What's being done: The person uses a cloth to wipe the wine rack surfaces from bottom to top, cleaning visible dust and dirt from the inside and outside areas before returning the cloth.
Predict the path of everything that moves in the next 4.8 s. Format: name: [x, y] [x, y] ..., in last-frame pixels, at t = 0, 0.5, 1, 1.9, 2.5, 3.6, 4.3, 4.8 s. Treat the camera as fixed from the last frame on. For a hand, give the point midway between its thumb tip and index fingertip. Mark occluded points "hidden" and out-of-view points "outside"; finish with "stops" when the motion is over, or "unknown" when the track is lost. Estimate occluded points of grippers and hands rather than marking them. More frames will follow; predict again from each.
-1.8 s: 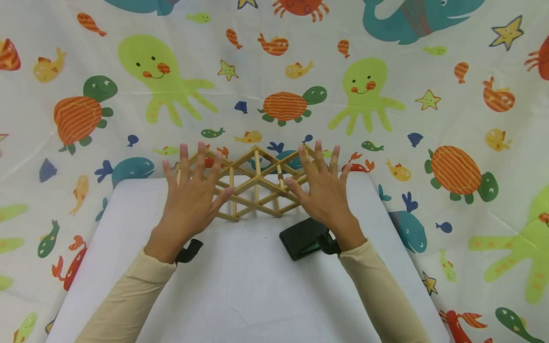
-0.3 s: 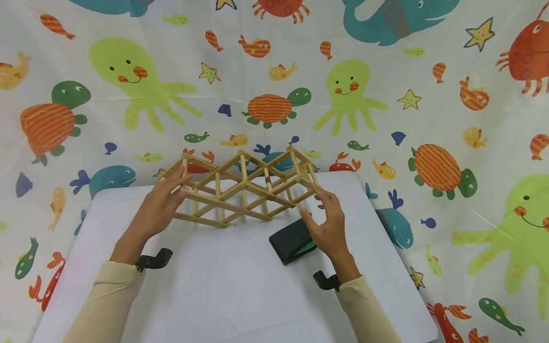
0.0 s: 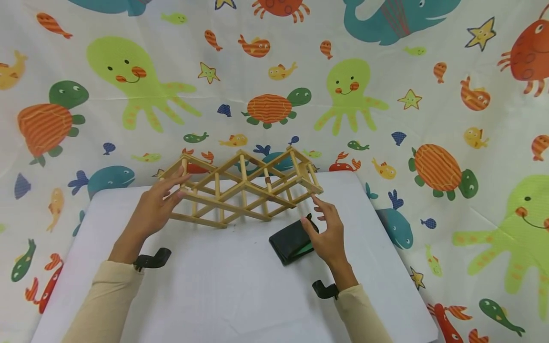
dark gray and green cloth: [293, 241] [293, 241] [293, 240] [286, 249] [280, 260] [312, 189] [326, 203] [329, 190]
right hand: [303, 208] [301, 224] [300, 232] [286, 243] [279, 252] [308, 185] [321, 195] [326, 184]

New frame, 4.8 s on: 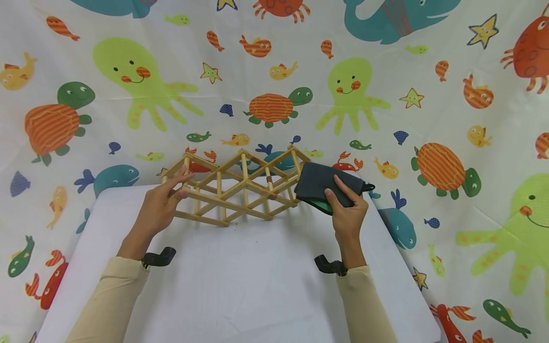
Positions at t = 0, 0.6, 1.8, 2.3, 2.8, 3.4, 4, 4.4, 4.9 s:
dark gray and green cloth: [329, 188] [325, 198] [272, 190] [266, 188] [273, 193] [260, 194] [275, 207] [286, 215] [280, 201]
right hand: [326, 183] [323, 192] [273, 182] [254, 185] [260, 189] [251, 191] [265, 203] [277, 209] [273, 200]

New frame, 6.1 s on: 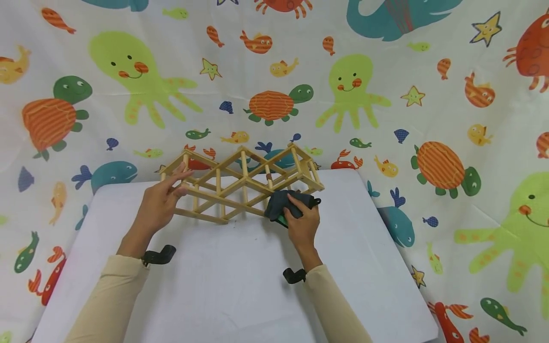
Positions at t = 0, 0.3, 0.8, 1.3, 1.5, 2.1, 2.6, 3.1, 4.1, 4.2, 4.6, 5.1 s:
dark gray and green cloth: [289, 207] [306, 218] [302, 196] [285, 208] [298, 192] [299, 200] [285, 213] [314, 203] [311, 209] [320, 203] [302, 211] [281, 208]
right hand: [283, 201] [297, 212] [295, 194] [279, 200] [292, 189] [292, 195] [278, 206] [308, 198] [307, 203] [314, 199] [299, 203] [274, 202]

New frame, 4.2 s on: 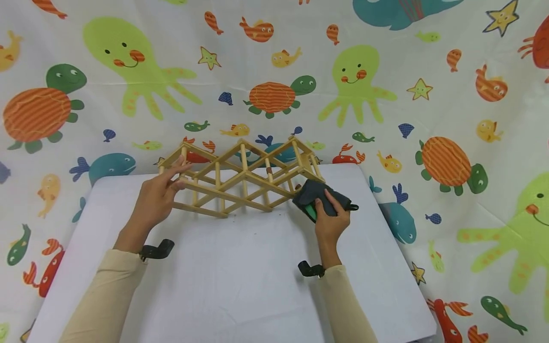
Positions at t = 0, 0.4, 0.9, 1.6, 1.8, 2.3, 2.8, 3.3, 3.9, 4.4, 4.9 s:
dark gray and green cloth: [321, 199] [302, 207] [281, 204] [283, 209] [273, 198] [234, 211] [225, 208] [241, 192] [229, 200] [224, 202] [229, 211]
right hand: [315, 195] [299, 199] [273, 198] [272, 202] [265, 194] [225, 204] [219, 203] [231, 189] [221, 195] [215, 201] [219, 208]

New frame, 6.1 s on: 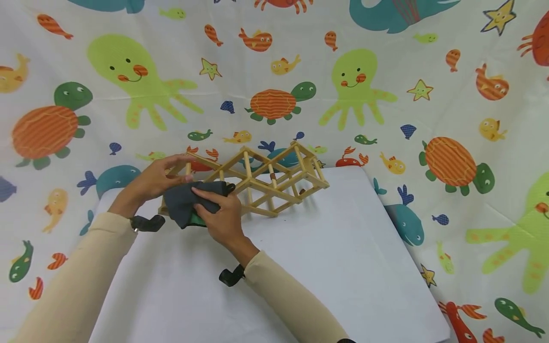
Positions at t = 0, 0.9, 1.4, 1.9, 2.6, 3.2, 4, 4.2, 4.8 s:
dark gray and green cloth: [194, 203] [204, 208] [221, 209] [256, 218] [261, 219] [269, 212] [263, 222] [269, 223] [270, 223]
right hand: [189, 199] [200, 203] [216, 205] [246, 211] [253, 212] [258, 208] [254, 217] [260, 216] [260, 218]

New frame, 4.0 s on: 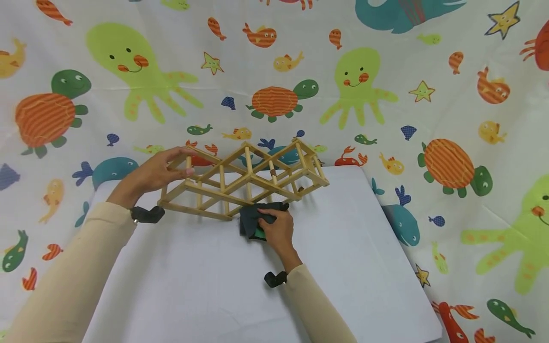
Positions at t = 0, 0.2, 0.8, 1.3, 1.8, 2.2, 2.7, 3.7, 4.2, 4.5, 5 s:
dark gray and green cloth: [262, 219] [268, 220] [269, 220] [217, 205] [192, 212] [185, 214] [181, 208] [182, 221] [182, 217] [190, 203] [184, 209]
right hand: [253, 213] [259, 213] [259, 215] [212, 200] [185, 206] [176, 207] [175, 204] [175, 213] [176, 210] [186, 200] [177, 206]

